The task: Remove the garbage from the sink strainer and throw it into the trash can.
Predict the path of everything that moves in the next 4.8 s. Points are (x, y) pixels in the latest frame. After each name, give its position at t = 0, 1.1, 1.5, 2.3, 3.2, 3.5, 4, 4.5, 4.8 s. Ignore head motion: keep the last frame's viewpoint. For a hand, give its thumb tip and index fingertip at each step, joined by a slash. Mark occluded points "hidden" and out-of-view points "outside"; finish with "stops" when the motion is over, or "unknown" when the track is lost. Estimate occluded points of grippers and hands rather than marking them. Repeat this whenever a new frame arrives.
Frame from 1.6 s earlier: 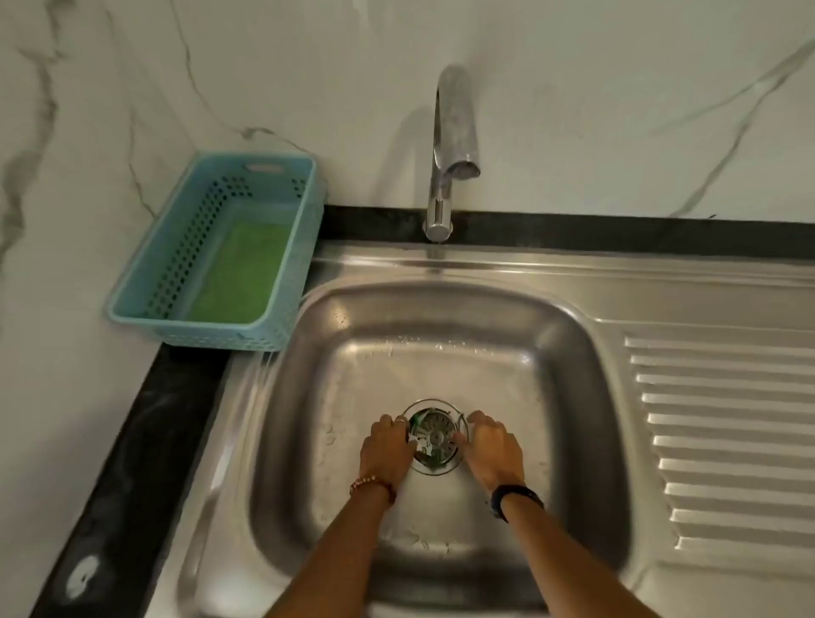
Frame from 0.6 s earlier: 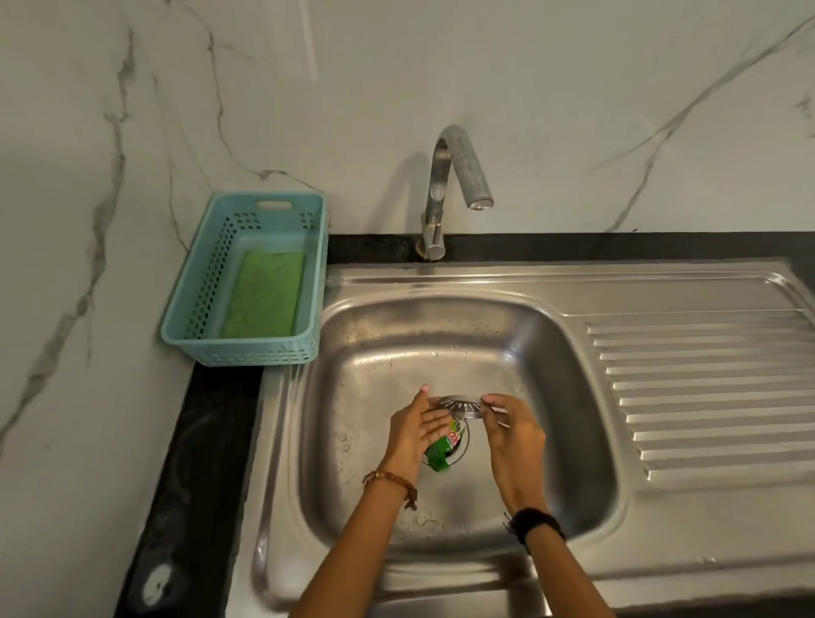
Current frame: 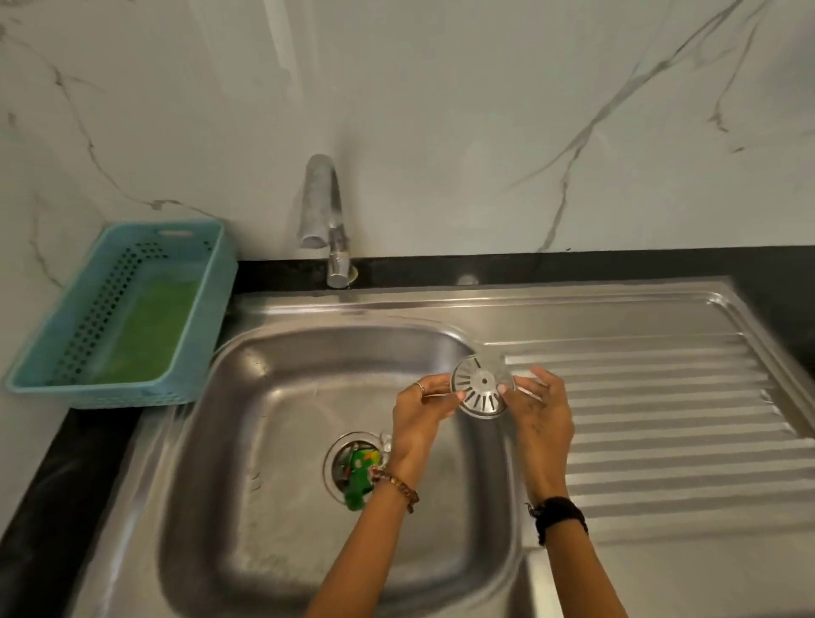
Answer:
round metal sink strainer: (481, 385) (524, 362) stops
large green wrapper: (359, 480) (365, 471) (363, 483) (301, 484) outside outside outside stops
orange and white wrapper scrap: (385, 443) (385, 443) (382, 441) (343, 482) outside outside outside outside outside
left hand: (461, 394)/(459, 378) (351, 463)/(348, 461) (335, 493)/(329, 489) (265, 507)/(266, 501) outside outside outside outside unknown
right hand: (505, 384)/(528, 366) (396, 438)/(392, 434) (382, 459)/(393, 457) (344, 476)/(342, 486) outside outside outside outside outside

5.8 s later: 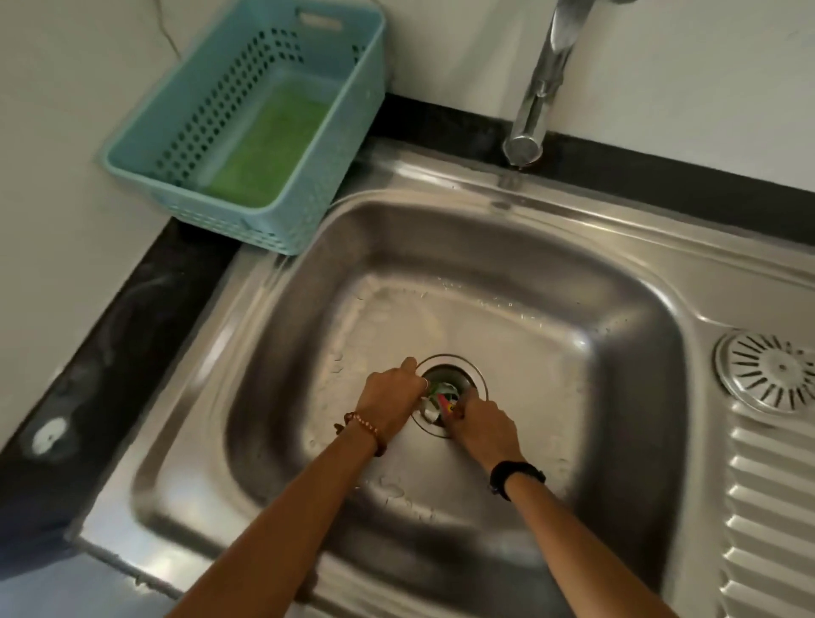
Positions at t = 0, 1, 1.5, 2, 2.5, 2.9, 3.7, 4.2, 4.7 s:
silver wrapper scrap: (429, 408) outside outside hidden hidden hidden hidden hidden hidden
pink and silver wrapper scrap: (444, 405) outside outside outside outside stops
left hand: (416, 391)/(415, 388) outside outside outside outside (372, 436)/(382, 471) (427, 375)/(427, 368) (436, 396)/(434, 395) (440, 383)/(440, 377)
right hand: (444, 399)/(462, 388) outside outside outside outside (458, 430)/(428, 461) (462, 394)/(465, 397) (468, 391)/(475, 393) (454, 407)/(457, 408)

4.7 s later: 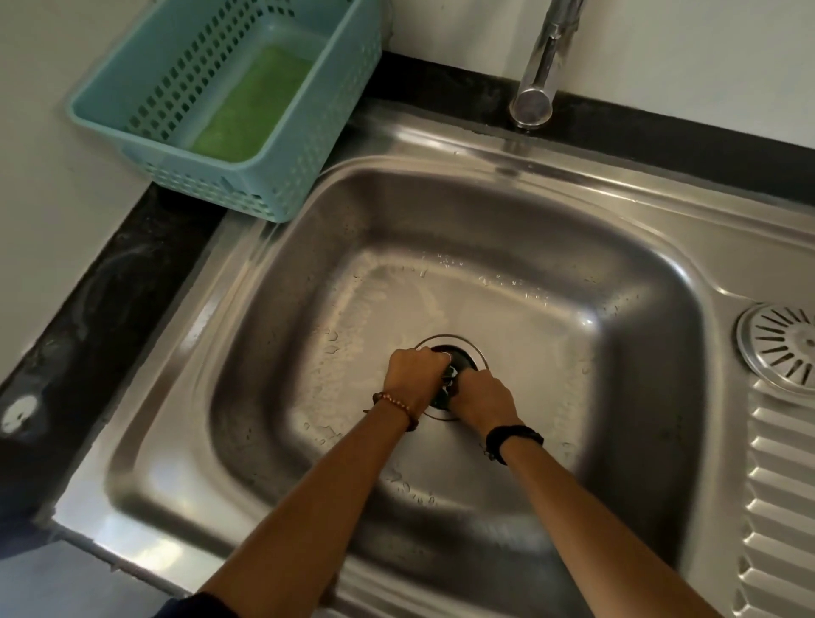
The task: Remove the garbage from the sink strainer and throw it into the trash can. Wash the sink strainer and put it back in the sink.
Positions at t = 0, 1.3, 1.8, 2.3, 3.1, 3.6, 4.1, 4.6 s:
round metal sink strainer: (783, 347) (783, 347) (783, 347) (783, 347) (783, 347) (783, 347) (751, 339) (497, 235)
small green wrapper scrap: (447, 378) outside outside hidden hidden hidden hidden hidden
green and yellow wrapper scrap: (450, 390) outside outside hidden hidden hidden hidden hidden
left hand: (440, 364)/(439, 358) outside outside outside unknown
right hand: (454, 389)/(458, 390) outside outside outside unknown

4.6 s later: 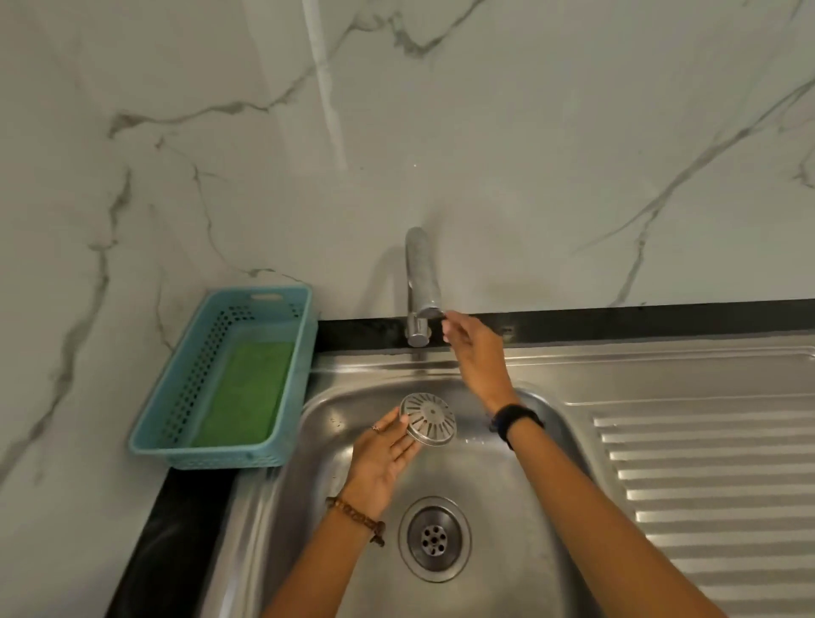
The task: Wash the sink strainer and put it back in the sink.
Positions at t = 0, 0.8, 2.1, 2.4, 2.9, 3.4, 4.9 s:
round metal sink strainer: (428, 418) (426, 427) (423, 444) (434, 427) (430, 426) (430, 494) (420, 544)
left hand: (411, 420)/(412, 408) (408, 438)/(409, 429) (407, 468)/(406, 454) (395, 378)/(400, 371) (412, 315)/(408, 311) (395, 539)/(397, 485) (382, 482)/(390, 445)
right hand: (445, 325)/(442, 316) (444, 412)/(439, 420) (435, 424)/(429, 419) (453, 407)/(448, 407) (454, 420)/(451, 416) (447, 482)/(443, 482) (389, 488)/(378, 468)

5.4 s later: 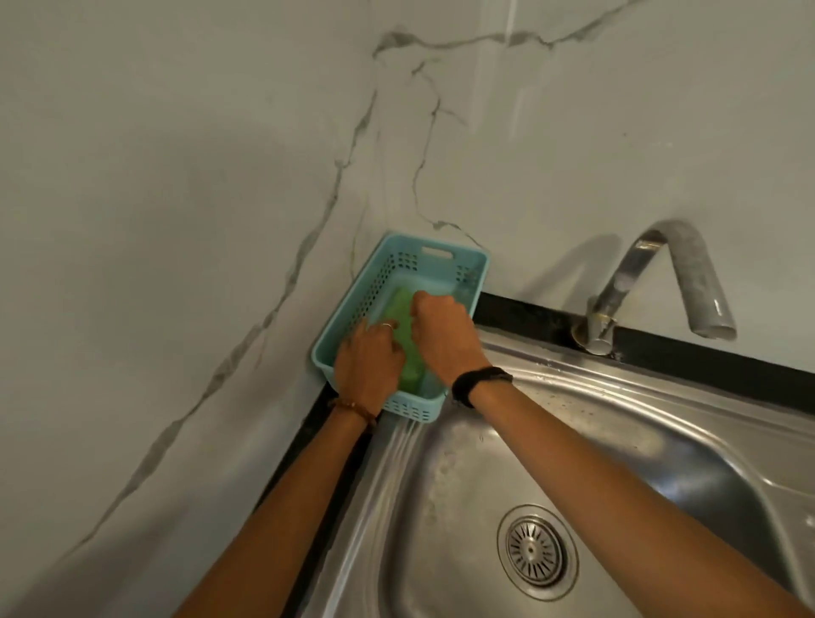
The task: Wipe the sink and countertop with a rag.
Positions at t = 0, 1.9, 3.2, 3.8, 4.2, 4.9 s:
green cleaning rag: (405, 334) hidden (489, 362) (613, 396) (659, 419) (533, 371)
teal plastic basket: (402, 321) (402, 321) (399, 310) (382, 317) stops
left hand: (391, 342)/(391, 320) (487, 376)/(463, 324) (461, 353)/(439, 352) (477, 375)/(462, 327) (480, 393)/(512, 334) (496, 389)/(497, 332)

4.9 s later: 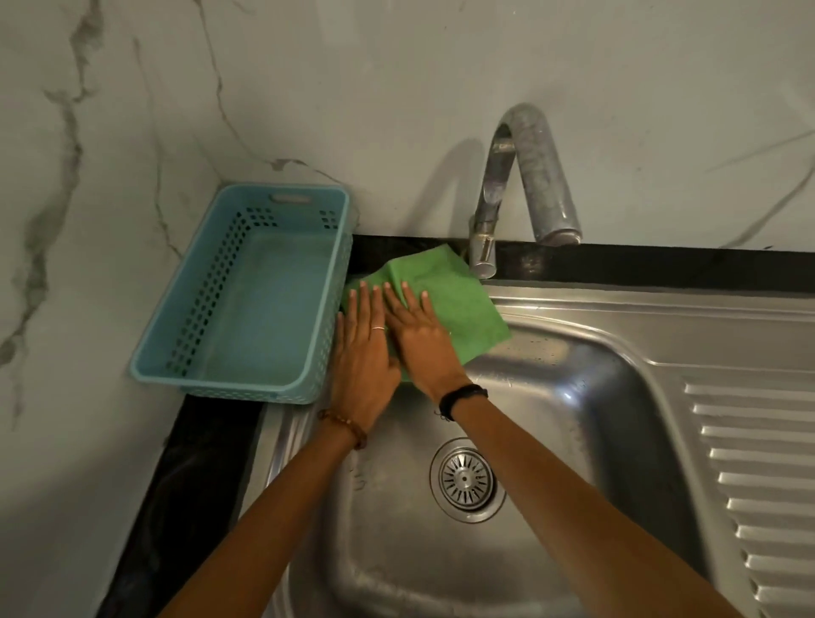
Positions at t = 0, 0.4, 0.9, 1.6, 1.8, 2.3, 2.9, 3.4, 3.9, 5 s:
green cleaning rag: (430, 310) (525, 313) (540, 317) (640, 357) (690, 368) outside (718, 353) (655, 334) outside outside
left hand: (388, 342)/(373, 281) (401, 360)/(401, 281) (410, 366)/(406, 283) (413, 373)/(409, 283) (432, 368)/(413, 291) (607, 361)/(596, 274) (589, 374)/(591, 281) (574, 367)/(586, 279) (567, 361)/(587, 276) outside/(793, 318)
right hand: (393, 328)/(379, 288) (525, 345)/(483, 296) (517, 341)/(509, 305) (662, 331)/(646, 315) (724, 347)/(710, 324) outside (654, 351)/(683, 293) (620, 357)/(604, 314) (775, 356)/(774, 315) outside

